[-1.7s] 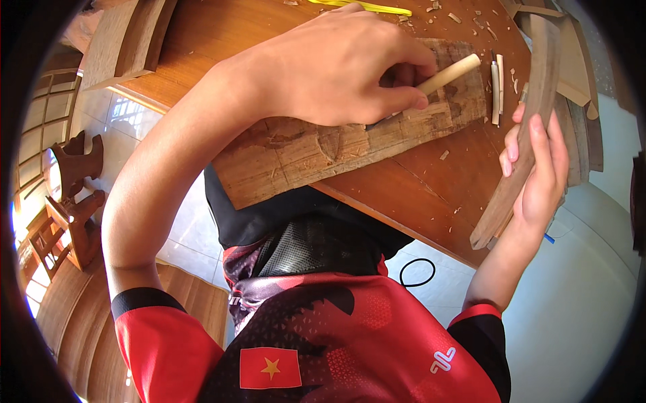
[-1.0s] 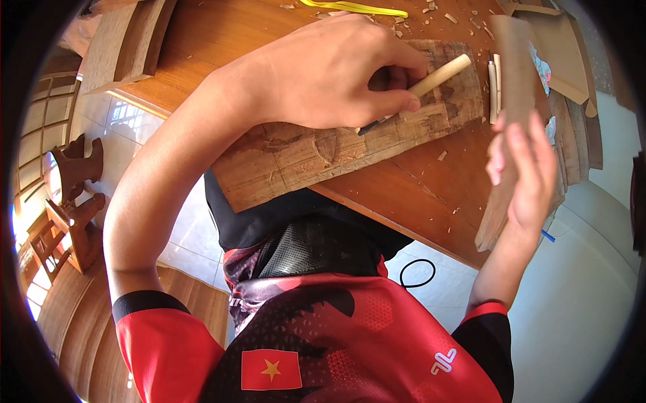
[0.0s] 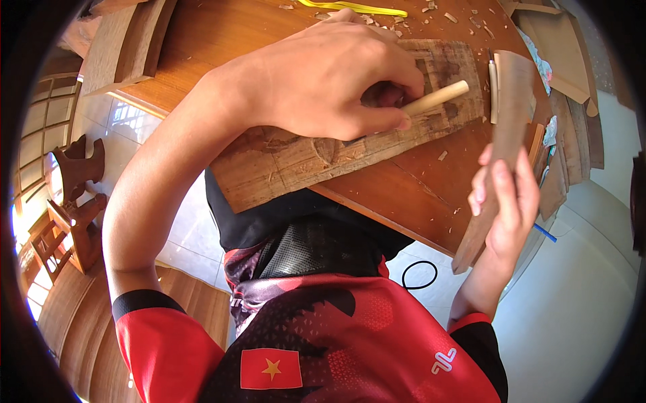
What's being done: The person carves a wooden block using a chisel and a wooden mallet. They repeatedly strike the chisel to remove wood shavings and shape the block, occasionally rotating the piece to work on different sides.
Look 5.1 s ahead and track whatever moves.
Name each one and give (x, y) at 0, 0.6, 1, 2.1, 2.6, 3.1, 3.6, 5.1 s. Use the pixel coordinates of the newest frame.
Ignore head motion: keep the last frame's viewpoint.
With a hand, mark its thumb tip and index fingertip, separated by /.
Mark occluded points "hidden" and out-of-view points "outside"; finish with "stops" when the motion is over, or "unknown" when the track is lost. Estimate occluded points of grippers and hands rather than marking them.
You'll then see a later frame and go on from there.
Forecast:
wooden-handled chisel: (416, 107) (439, 66) (403, 65) (379, 60) (392, 72) (374, 66) (370, 67) (361, 62)
wooden stick mallet: (503, 159) (505, 162) (499, 162) hidden (497, 160) (497, 151) (497, 144) hidden
left hand: (402, 122)/(409, 97) (433, 91)/(425, 85) (391, 97)/(380, 69) (364, 99)/(369, 69) (347, 96)/(388, 78) (344, 84)/(372, 70) (336, 90)/(366, 67) (325, 95)/(356, 68)

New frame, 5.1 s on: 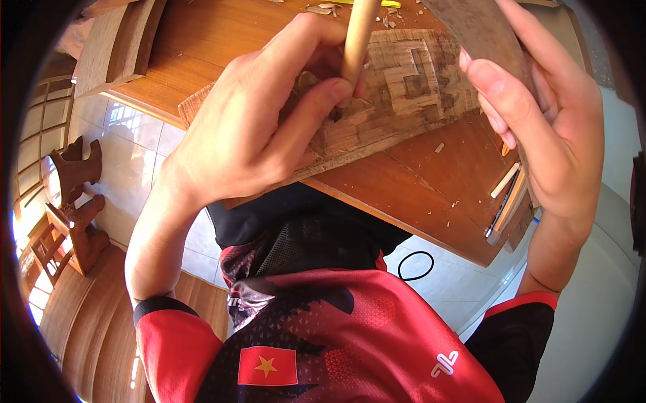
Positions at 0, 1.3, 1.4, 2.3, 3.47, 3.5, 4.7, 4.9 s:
wooden-handled chisel: (355, 52) (329, 54) (340, 51) (338, 58) (329, 45) (323, 44) (230, 34) (236, 35)
wooden stick mallet: hidden hidden hidden (482, 81) (464, 86) (457, 90) (391, 103) (394, 104)
left hand: (318, 87)/(350, 59) (314, 74)/(336, 46) (319, 72)/(340, 45) (311, 89)/(342, 68) (327, 60)/(339, 48) (321, 54)/(334, 42) (232, 50)/(247, 20) (236, 49)/(248, 26)

